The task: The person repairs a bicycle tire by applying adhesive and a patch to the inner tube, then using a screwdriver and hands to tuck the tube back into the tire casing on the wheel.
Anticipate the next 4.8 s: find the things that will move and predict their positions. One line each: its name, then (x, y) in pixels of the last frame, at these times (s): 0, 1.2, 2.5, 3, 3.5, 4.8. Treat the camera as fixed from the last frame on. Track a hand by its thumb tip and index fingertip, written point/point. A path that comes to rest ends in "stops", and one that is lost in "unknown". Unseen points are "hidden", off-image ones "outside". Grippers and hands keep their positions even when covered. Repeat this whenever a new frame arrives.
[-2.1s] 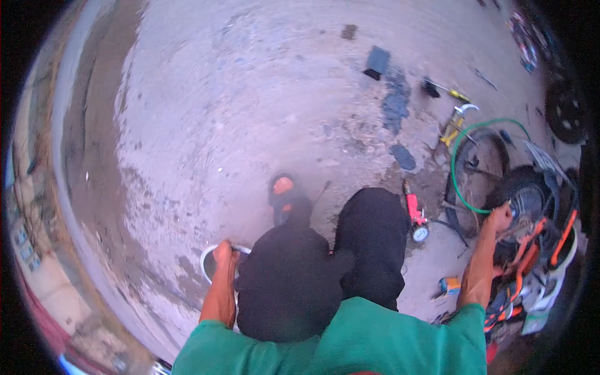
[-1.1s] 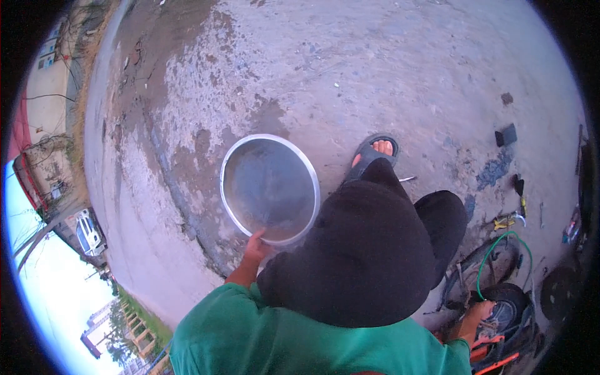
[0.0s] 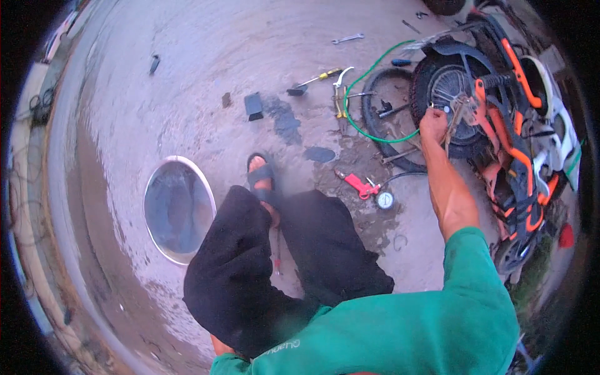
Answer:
round metal water basin: (180, 211) (279, 58) (367, 55) stops
green hose: (346, 108) (346, 102) (363, 110) (362, 109) (363, 109) (371, 104)
left hand: (200, 266)/(199, 259) (248, 85)/(251, 86) (426, 81)/(425, 84) (407, 98)/(425, 100) (403, 97)/(423, 101) (427, 92)/(428, 101)
right hand: (431, 108)/(433, 112) (426, 114)/(427, 119) (424, 108)/(427, 112) (425, 109)/(428, 113) (426, 110)/(429, 113) (430, 121)/(433, 122)

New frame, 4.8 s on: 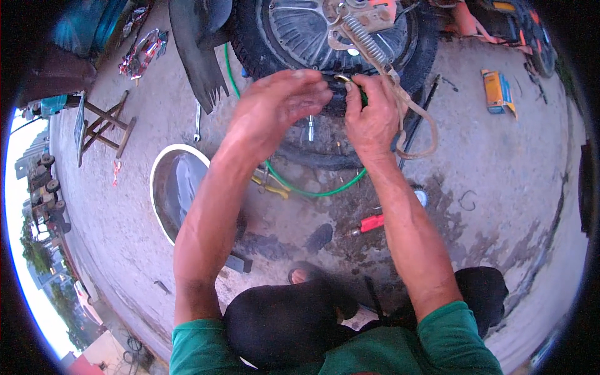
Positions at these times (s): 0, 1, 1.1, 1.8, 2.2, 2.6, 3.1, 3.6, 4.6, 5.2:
green hose: (281, 182) (283, 183) (283, 183) (278, 177) (281, 183) (279, 176) (276, 174) (270, 213) (332, 145) (339, 153)
left hand: (296, 74)/(315, 75) (267, 112)/(284, 105) (266, 116)/(282, 109) (211, 189)/(214, 193) (267, 90)/(287, 95) (262, 117)/(269, 110) (324, 203)/(322, 187) (279, 218)/(264, 211) (318, 75)/(326, 80) (330, 72)/(338, 84)

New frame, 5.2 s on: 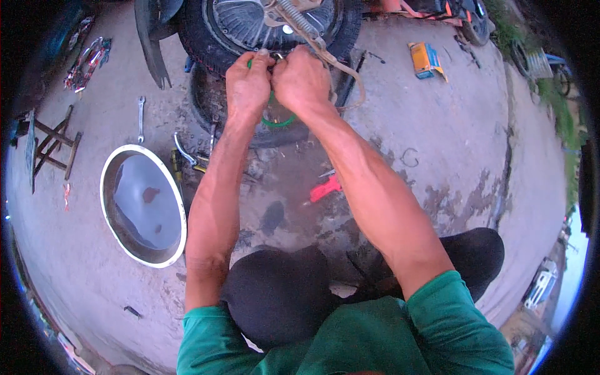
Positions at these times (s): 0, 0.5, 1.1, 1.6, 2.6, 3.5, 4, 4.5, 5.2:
green hose: (277, 125) (283, 128) (278, 129) (273, 124) (258, 134) (255, 129) (266, 133) (249, 157) (219, 136)
thin metal hook tool: (212, 139) (212, 139) (212, 139) (212, 139) (214, 136) (233, 148) (243, 150) (215, 158) (203, 157)
scooter wheel with black tire: (270, 14) (270, 14) (270, 14) (270, 14) (270, 14) (270, 14) (270, 14) (270, 14) (286, 52)
left hand: (265, 53)/(272, 63) (265, 51)/(272, 62) (256, 63)/(267, 72) (232, 147)/(249, 153) (217, 138)/(207, 132) (235, 163)/(230, 145) (240, 169)/(236, 152) (226, 163)/(217, 147) (258, 63)/(253, 55)
right hand: (283, 65)/(298, 63) (292, 73)/(303, 71) (299, 122)/(309, 114) (262, 186)/(258, 135) (251, 148)/(258, 134) (249, 140)/(259, 141) (254, 140)/(266, 144) (265, 103)/(270, 109) (293, 63)/(285, 58)

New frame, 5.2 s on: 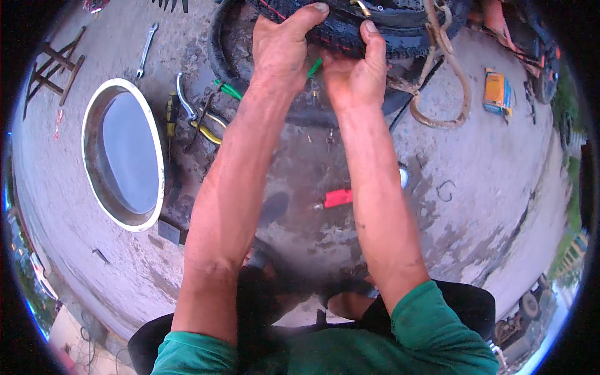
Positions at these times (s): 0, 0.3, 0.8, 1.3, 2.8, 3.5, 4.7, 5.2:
scooter wheel with black tire: (361, 9) (356, 17) (367, 28) (370, 16) outside outside outside outside
left hand: (320, 5)/outside (311, 10)/(307, 3) (317, 5)/outside (318, 8)/(318, 2) outside/(329, 2) outside outside outside
right hand: (368, 25)/(355, 16) (364, 28)/(346, 15) (359, 40)/(347, 34) (403, 37)/(369, 14) (372, 25)/outside (372, 52)/(384, 37) outside outside

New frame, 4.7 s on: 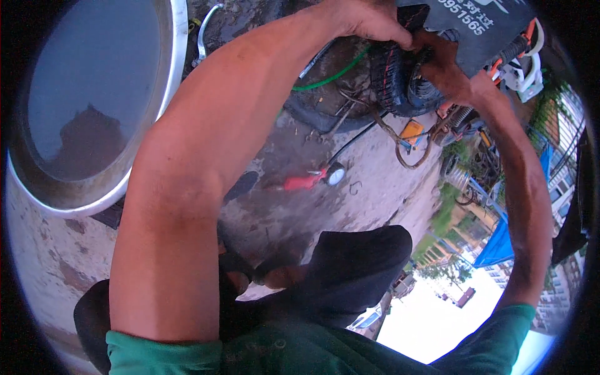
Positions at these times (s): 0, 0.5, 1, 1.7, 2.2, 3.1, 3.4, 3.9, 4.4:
scooter wheel with black tire: (417, 70) (433, 76) (439, 71) (433, 82) (430, 83) (428, 78) (427, 76) stops
left hand: (407, 46)/(391, 28) (400, 55)/(382, 37) (396, 51)/(378, 12) (396, 56)/(393, 19) (396, 57)/(381, 39) (411, 63)/(398, 43) (413, 64)/(396, 45) (406, 57)/(394, 46) (397, 39)/(388, 33)
right hand: (420, 65)/(409, 43) (423, 82)/(408, 60) (374, 107)/(400, 73) (354, 100)/(392, 80) (355, 97)/(397, 76) (365, 120)/(374, 97) (395, 106)/(408, 94) (410, 81)/(413, 78) (411, 77)/(412, 77)

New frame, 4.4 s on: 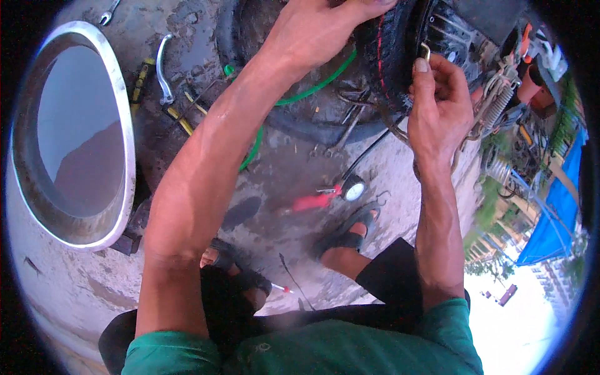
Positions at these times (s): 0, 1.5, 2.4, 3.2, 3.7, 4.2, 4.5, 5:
yellow and black screwdriver: (142, 82) (142, 82) hidden (341, 172) (362, 188) (494, 127) (507, 68) (494, 102)
scooter wheel with black tire: (436, 52) (462, 46) (462, 46) (462, 46) (462, 46) (448, 40) (439, 52) (432, 50)
left hand: (382, 14)/(374, 10) (278, 97)/(275, 92) (149, 66)/(148, 65) (296, 247)/(306, 260) (306, 142)/(307, 120) (405, 77)/(355, 24) (405, 46)/(380, 13) (404, 49)/(370, 12)
right hand: (419, 65)/(422, 63) (412, 61)/(419, 49) (404, 63)/(414, 47) (357, 178)/(323, 162) (354, 206)/(346, 180) (516, 168)/(518, 128) (541, 119)/(533, 76) (512, 148)/(516, 105)

